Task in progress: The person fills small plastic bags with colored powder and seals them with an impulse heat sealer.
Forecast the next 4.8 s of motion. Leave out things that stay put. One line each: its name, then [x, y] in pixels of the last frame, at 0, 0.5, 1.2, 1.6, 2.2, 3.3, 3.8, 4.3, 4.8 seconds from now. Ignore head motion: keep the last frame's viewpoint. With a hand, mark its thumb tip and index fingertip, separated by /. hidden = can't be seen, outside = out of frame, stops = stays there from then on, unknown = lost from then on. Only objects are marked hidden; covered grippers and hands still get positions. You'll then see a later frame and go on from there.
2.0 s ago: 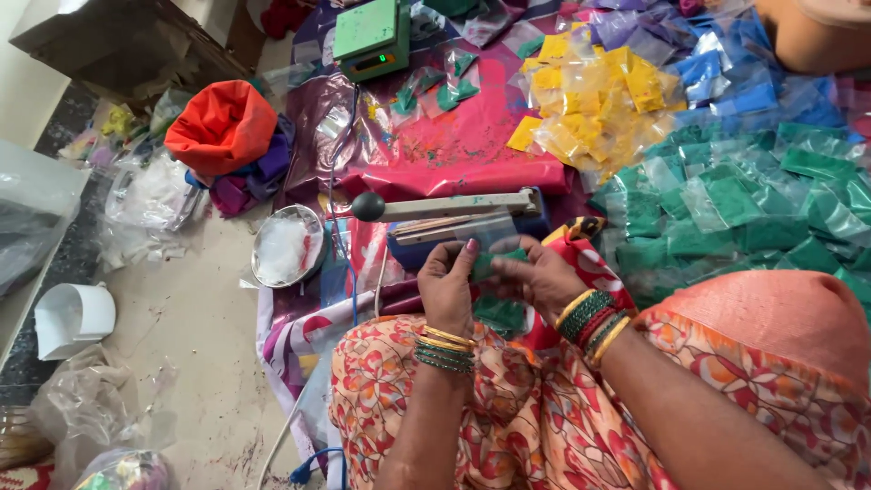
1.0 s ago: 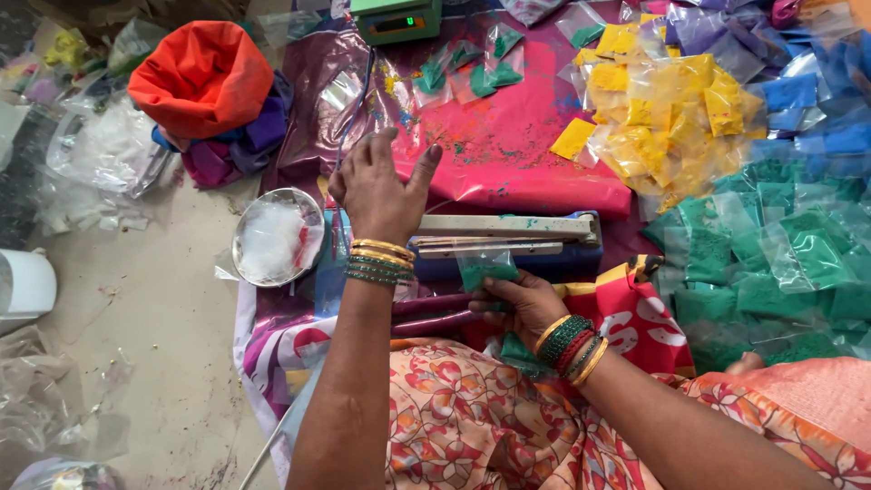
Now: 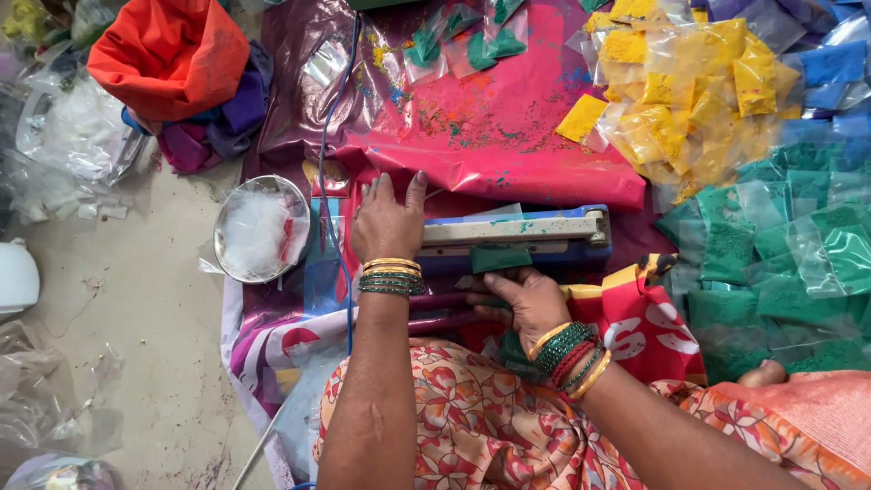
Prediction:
clear packet of green powder: [499, 253] [501, 273] [501, 273] [506, 275] [503, 276] [517, 298] [838, 238] hidden hidden
clear packet of green powder: [506, 8] [506, 8] [506, 8] [506, 8] [506, 8] [506, 8] [506, 8] [506, 8] [493, 42]
left hand: [423, 177]/[381, 177] [429, 197]/[388, 192] [442, 285]/[444, 284] [486, 278]/[486, 280] [482, 279]/[484, 274] [486, 286]/[489, 289] [502, 316]/[514, 334] [505, 335]/[509, 350] [505, 336]/[507, 355]
right hand: [491, 276]/[482, 272] [493, 310]/[490, 297] [509, 284]/[505, 286] [524, 277]/[521, 278] [522, 280]/[517, 273] [533, 302]/[535, 305] [816, 256]/[847, 203] [518, 83]/[503, 69] [516, 41]/[519, 40]

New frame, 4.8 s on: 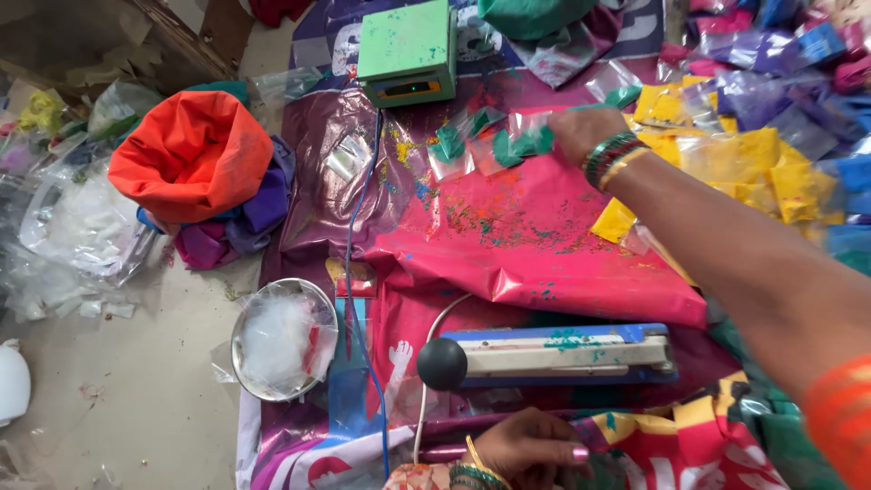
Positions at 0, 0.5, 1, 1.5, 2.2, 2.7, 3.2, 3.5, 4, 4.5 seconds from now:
clear packet of green powder: [535, 133] [635, 398] [603, 404] [609, 408] [618, 400] [616, 409] [645, 426] [637, 420] [634, 423] [619, 411]
left hand: [581, 459]/[582, 479] [574, 445]/[605, 382] [578, 413]/[576, 387] [567, 399]/[567, 394] [584, 406]/[580, 402] [576, 406]/[572, 397] [622, 432]/[620, 410] [610, 415]/[601, 410] [624, 428]/[622, 418] [606, 411]/[615, 389]
right hand: [559, 134]/[560, 132] [718, 429]/[691, 409] [672, 453]/[651, 435] [673, 445]/[656, 432] [647, 414]/[630, 403] [665, 448]/[645, 411] [680, 468]/[671, 445] [679, 462]/[672, 439] [676, 454]/[659, 441] [656, 434]/[651, 429]

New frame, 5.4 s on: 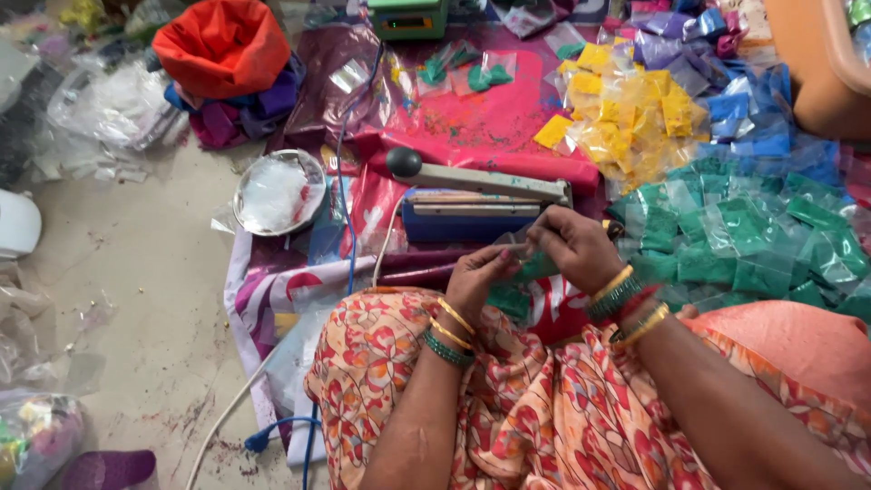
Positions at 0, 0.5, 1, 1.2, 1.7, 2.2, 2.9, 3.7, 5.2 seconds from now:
clear packet of green powder: [525, 261] [514, 258] [522, 258] [512, 253] [485, 243] [488, 225] [493, 220] [489, 225] [487, 225]
blue heat sealer's lever with black knob: [485, 180] [485, 180] [485, 180] [485, 180] [485, 180] [498, 190] [498, 199] [494, 197] [489, 201]
left hand: [505, 254]/[517, 249] [494, 246]/[507, 245] [503, 248]/[511, 247] [494, 242]/[503, 243] [437, 197]/[418, 193] [465, 121]/[424, 97] [451, 146]/[406, 135] [450, 146]/[414, 139] [468, 221]/[463, 225]
right hand: [533, 236]/[535, 236] [532, 242]/[529, 244] [536, 241]/[537, 243] [525, 246]/[523, 247] [502, 247]/[496, 245] [499, 225]/[494, 221] [496, 229]/[492, 226] [487, 253]/[488, 240] [506, 223]/[496, 222]

